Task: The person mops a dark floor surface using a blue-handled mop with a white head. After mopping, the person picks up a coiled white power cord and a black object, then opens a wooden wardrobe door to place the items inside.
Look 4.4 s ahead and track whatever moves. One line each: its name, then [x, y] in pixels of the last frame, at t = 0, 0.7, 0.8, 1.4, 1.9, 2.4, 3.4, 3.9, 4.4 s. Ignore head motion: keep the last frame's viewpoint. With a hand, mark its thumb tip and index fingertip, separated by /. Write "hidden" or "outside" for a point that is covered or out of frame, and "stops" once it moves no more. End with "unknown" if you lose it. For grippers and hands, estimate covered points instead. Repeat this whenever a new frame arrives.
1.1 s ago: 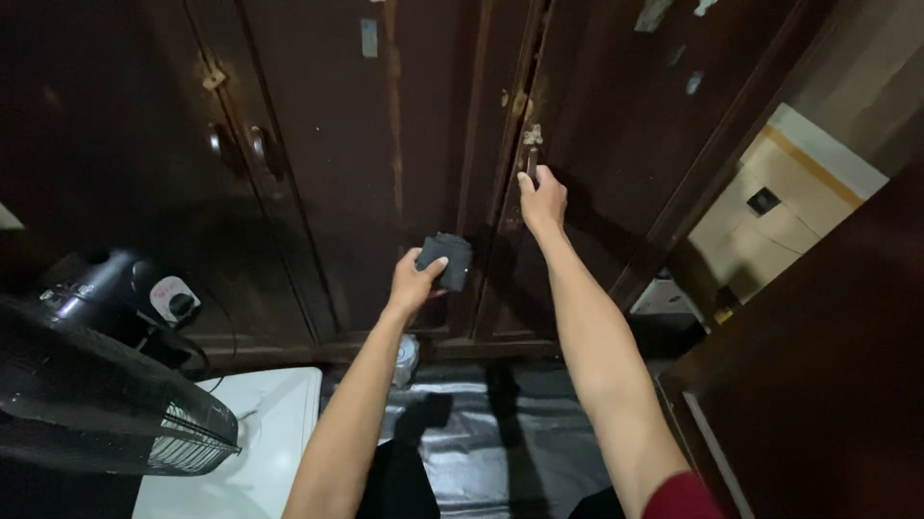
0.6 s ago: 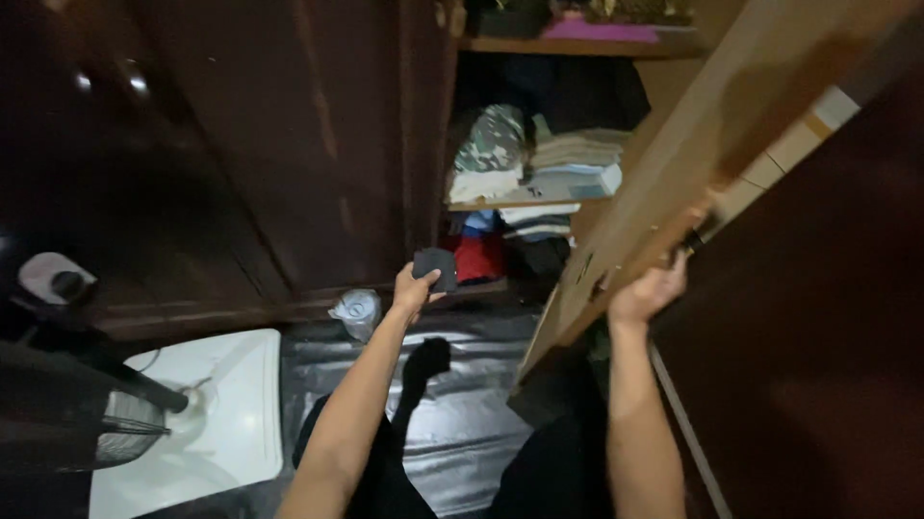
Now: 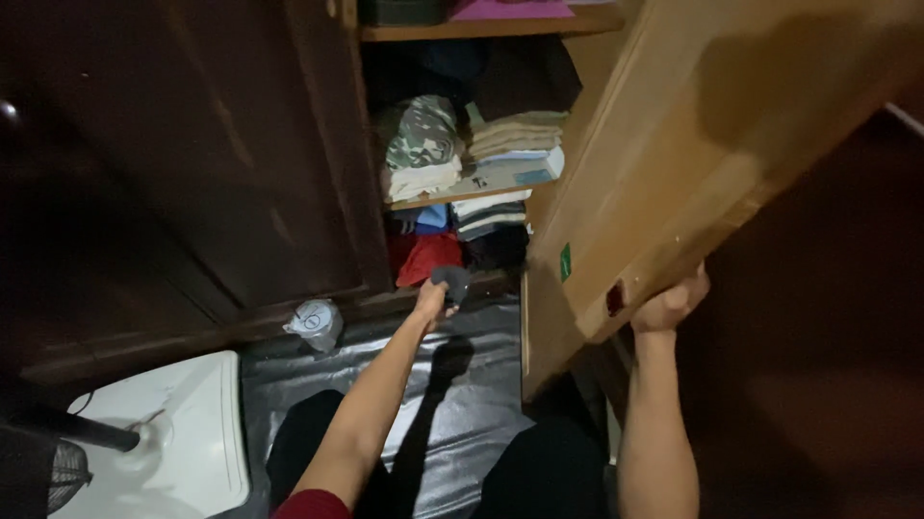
small black folded object: [450, 284] [475, 291] [471, 293] [455, 323] [460, 256] [457, 256] hidden hidden hidden
wooden wardrobe door: [679, 173] [710, 183] [704, 186] [683, 177] [678, 209] [699, 189] [479, 46] [484, 48] [478, 38]
left hand: [454, 283]/[448, 278] [481, 289]/[472, 290] [474, 285]/[464, 296] [458, 322]/[447, 321] [460, 256]/[448, 260] [453, 267]/[438, 268] [325, 86]/[313, 16] [347, 48]/outside [328, 30]/outside
right hand: [683, 269]/[678, 239] [704, 297]/[696, 245] [696, 271]/[692, 255] [691, 261]/[674, 239] [734, 297]/[728, 285] [707, 313]/[723, 295] [370, 99]/[371, 100] [366, 102]/[370, 102] [353, 97]/[359, 103]

